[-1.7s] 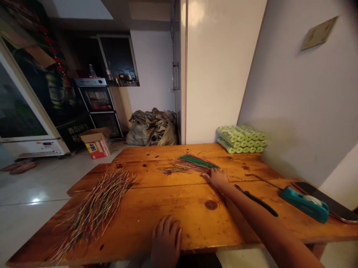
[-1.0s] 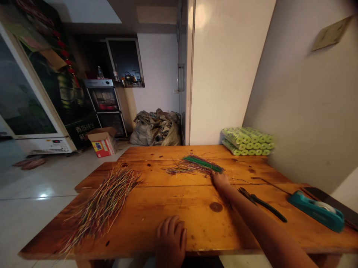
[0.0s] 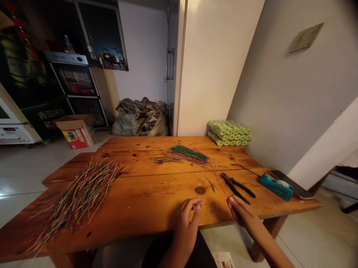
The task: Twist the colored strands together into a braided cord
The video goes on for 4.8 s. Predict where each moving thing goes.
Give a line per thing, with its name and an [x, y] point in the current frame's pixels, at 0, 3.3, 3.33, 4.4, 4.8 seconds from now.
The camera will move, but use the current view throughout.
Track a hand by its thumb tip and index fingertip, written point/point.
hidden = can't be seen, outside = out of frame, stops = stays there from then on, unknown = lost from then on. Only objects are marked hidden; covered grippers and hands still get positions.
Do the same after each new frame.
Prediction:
small bunch of thin reddish strands: [223, 189] [166, 225] [165, 223] [163, 236] [170, 234]
left hand: [198, 205]/[202, 202] [169, 216]/[178, 222] [166, 216]/[175, 219] [165, 223]/[173, 223] [172, 226]/[181, 226]

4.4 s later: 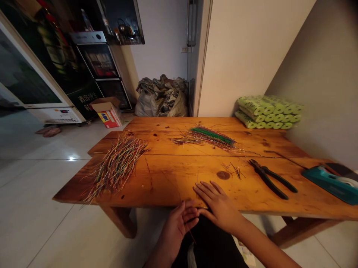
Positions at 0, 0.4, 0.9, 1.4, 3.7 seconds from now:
small bunch of thin reddish strands: [183, 211] [191, 211] [193, 210] [202, 212] [195, 208]
left hand: [186, 201]/[193, 202] [193, 205]/[202, 206] [196, 205]/[205, 204] [206, 211]/[212, 205] [199, 207]/[204, 213]
right hand: [199, 209]/[193, 187] [215, 163]/[216, 160] [226, 170]/[227, 173] [207, 216]/[206, 217] [233, 150]/[234, 150]

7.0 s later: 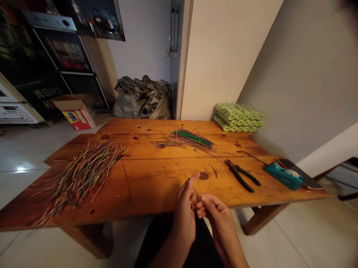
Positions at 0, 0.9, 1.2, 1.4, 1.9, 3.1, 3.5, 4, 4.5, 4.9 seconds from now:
small bunch of thin reddish strands: [197, 197] [193, 197] [196, 207] [198, 207] [193, 211] [203, 238] [198, 244] [188, 229] [186, 221] [189, 221]
left hand: [189, 180]/[197, 175] [187, 184]/[190, 196] [193, 195]/[197, 204] [198, 200]/[201, 204] [193, 200]/[198, 208] [194, 232]/[198, 230] [196, 237]/[195, 240] [175, 211]/[173, 212] [173, 205]/[172, 203] [176, 205]/[174, 206]
right hand: [201, 198]/[198, 201] [208, 204]/[204, 199] [203, 213]/[200, 199] [202, 214]/[200, 199] [198, 223]/[193, 208] [200, 225]/[198, 240] [196, 243]/[192, 259] [212, 187]/[211, 176] [204, 216]/[199, 201] [207, 212]/[201, 210]

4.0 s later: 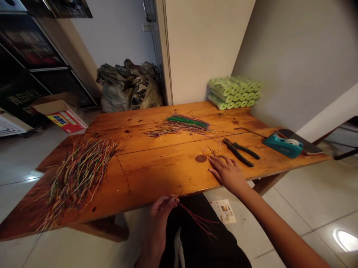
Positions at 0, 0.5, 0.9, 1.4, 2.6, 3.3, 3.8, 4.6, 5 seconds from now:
small bunch of thin reddish strands: [189, 211] [187, 205] [189, 205] [191, 210] [181, 212] [180, 218] [182, 220] [181, 212] [185, 205]
left hand: [174, 197]/[173, 198] [172, 192]/[171, 190] [174, 192]/[173, 192] [184, 204]/[182, 205] [180, 210]/[181, 210] [190, 225]/[186, 220] [192, 229]/[188, 221] [189, 210]/[186, 215] [188, 205]/[192, 201]
right hand: [212, 168]/[210, 158] [205, 196]/[200, 184] [207, 193]/[202, 191] [189, 202]/[191, 205] [187, 212]/[190, 210] [187, 217]/[191, 214] [189, 220]/[193, 216] [192, 211]/[192, 202] [196, 204]/[194, 198]

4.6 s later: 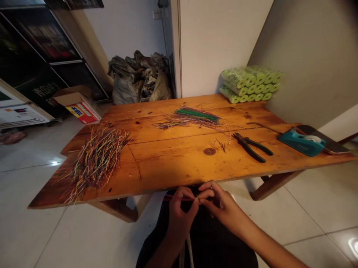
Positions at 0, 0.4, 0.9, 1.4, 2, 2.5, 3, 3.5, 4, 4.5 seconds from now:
small bunch of thin reddish strands: [189, 199] [193, 193] [193, 191] [194, 197] [191, 198] [192, 197] [192, 198] [187, 202] [180, 212] [189, 204]
left hand: [197, 198]/[194, 202] [196, 193]/[200, 190] [194, 191]/[199, 191] [199, 196]/[200, 202] [199, 197]/[197, 202] [197, 196]/[200, 194] [200, 200]/[199, 201] [199, 205]/[198, 207] [198, 203]/[198, 207] [202, 208]/[197, 212]
right hand: [200, 198]/[200, 191] [204, 193]/[202, 187] [204, 189]/[199, 184] [204, 198]/[200, 200] [205, 201]/[201, 202] [206, 197]/[203, 200] [210, 207]/[201, 203] [205, 206]/[203, 207] [208, 204]/[204, 195] [212, 212]/[211, 207]

